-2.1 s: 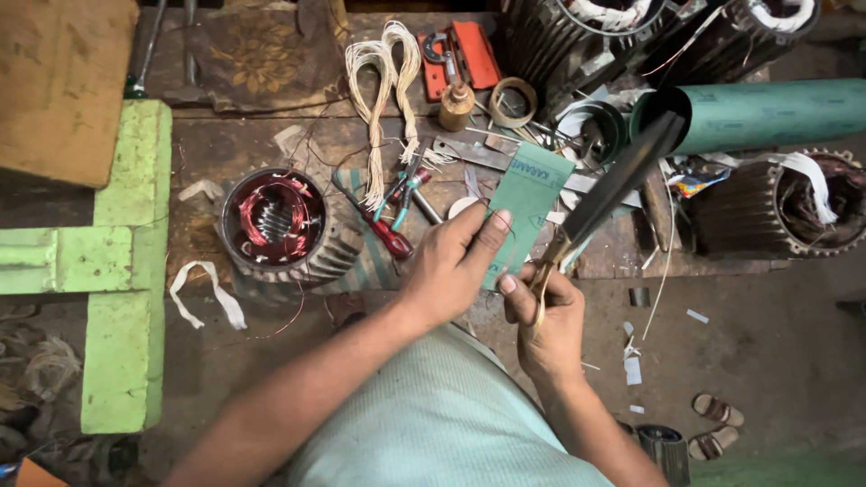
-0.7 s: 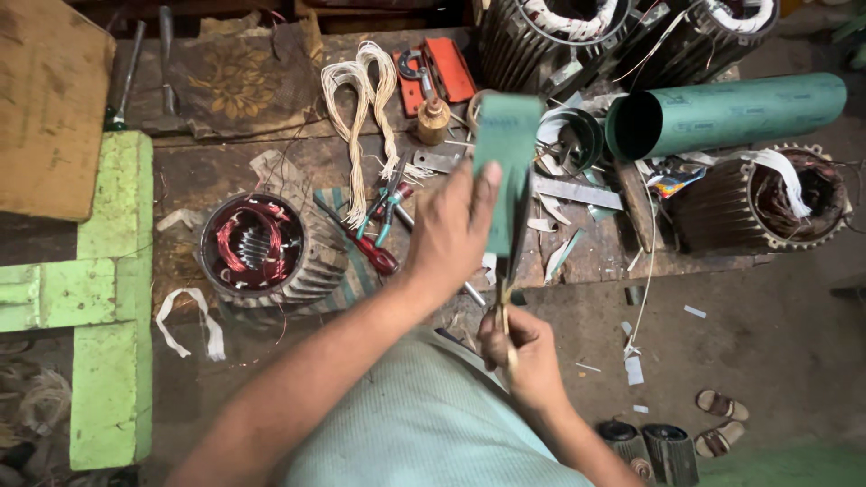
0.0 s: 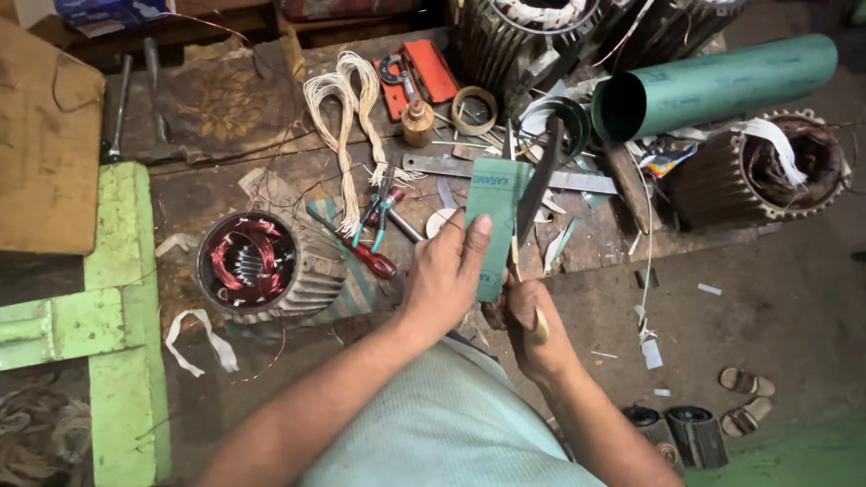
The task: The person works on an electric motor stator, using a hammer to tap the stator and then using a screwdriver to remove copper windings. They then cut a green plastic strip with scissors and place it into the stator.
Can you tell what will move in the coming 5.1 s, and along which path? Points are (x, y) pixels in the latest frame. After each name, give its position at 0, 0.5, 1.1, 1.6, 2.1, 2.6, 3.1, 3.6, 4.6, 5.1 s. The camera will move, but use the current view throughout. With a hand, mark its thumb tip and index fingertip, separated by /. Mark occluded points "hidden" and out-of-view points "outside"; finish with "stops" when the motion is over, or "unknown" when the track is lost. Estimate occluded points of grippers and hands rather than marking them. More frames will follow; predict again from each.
large brass-handled scissors: (525, 237) (522, 249) (557, 245) (528, 265) (532, 274) (540, 272) hidden hidden (424, 226) (424, 226)
green plastic insulation strip: (492, 223) (481, 233) (506, 292) (487, 286) (487, 288) (468, 284) (385, 323) (236, 392) (264, 308) (225, 377)
green plastic insulation strip: hidden hidden hidden hidden hidden hidden hidden hidden (492, 277) (322, 317)
left hand: (487, 223)/(483, 225) (474, 229)/(468, 231) (493, 278)/(518, 271) (502, 244)/(499, 233) (514, 243)/(503, 233) (505, 255)/(500, 240) (411, 358)/(413, 321) (262, 377)/(237, 363) (261, 324)/(274, 312) (232, 382)/(241, 382)
right hand: (537, 310)/(511, 310) (519, 302)/(524, 325) (522, 308)/(522, 307) (509, 328)/(499, 316) (509, 336)/(519, 338) (535, 331)/(547, 343) (538, 209)/(547, 205) (351, 255)/(350, 241) (476, 289)/(475, 287) (326, 325)/(317, 311)

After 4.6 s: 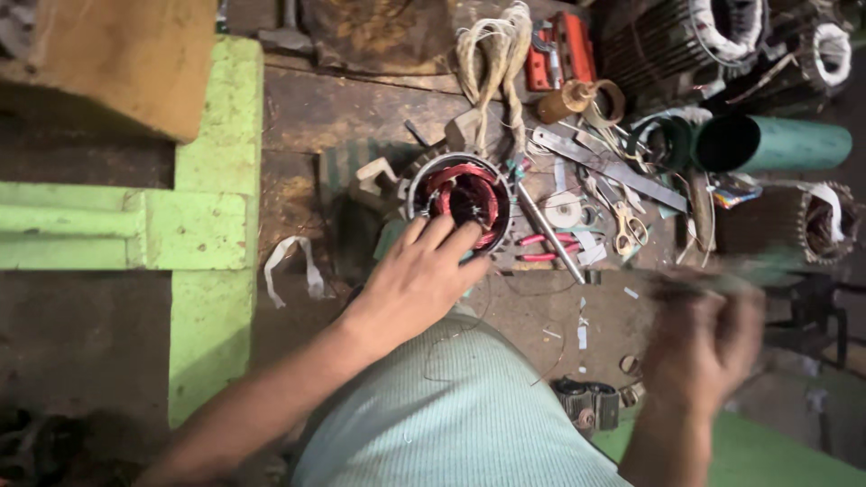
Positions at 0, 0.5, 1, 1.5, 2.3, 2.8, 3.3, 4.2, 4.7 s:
green plastic insulation strip: (467, 257) (422, 320) (425, 318) (443, 304) (456, 304) (426, 296) (416, 247) (405, 258) (412, 248)
green plastic insulation strip: (737, 277) (526, 277) (676, 116) (791, 302) (631, 205) (501, 222) hidden hidden hidden
left hand: (465, 273)/(475, 264) (420, 325)/(454, 328) (415, 325)/(446, 332) (437, 282)/(482, 278) (445, 286)/(486, 272) (440, 295)/(467, 277) (411, 230)/(437, 217) (397, 245)/(424, 220) (402, 235)/(423, 220)
right hand: (709, 284)/(707, 281) (546, 287)/(507, 269) (705, 166)/(686, 147) (767, 311)/(747, 298) (628, 225)/(630, 217) (529, 243)/(514, 228) (487, 263)/(466, 231) (508, 244)/(503, 231) (518, 233)/(489, 218)

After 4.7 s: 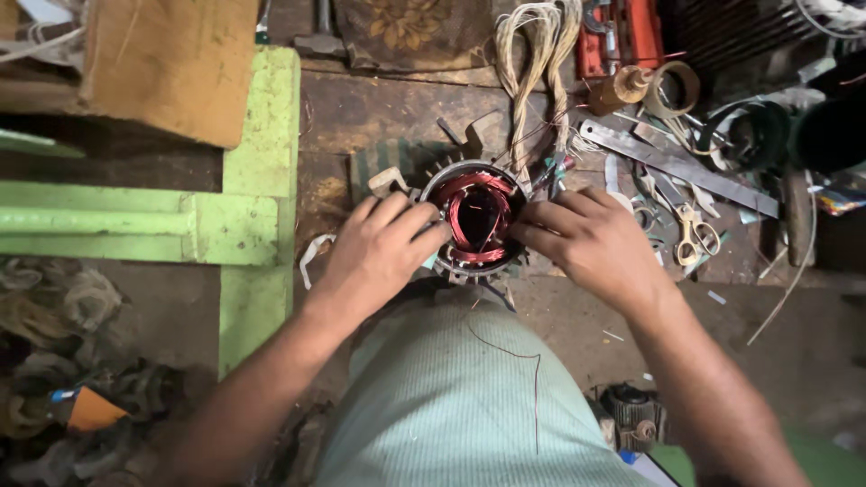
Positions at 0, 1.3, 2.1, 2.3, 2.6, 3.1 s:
green plastic insulation strip: (430, 257) (426, 245) (439, 236) (465, 269) (473, 267) (434, 271)
left hand: (420, 243)/(443, 228) (408, 243)/(434, 224) (423, 232)/(438, 210) (452, 262)/(463, 234) (468, 257)/(472, 243) (422, 265)/(444, 231)
right hand: (548, 244)/(516, 226) (534, 229)/(506, 211) (520, 235)/(513, 220) (524, 234)/(511, 221) (521, 229)/(515, 215) (520, 229)/(517, 222)

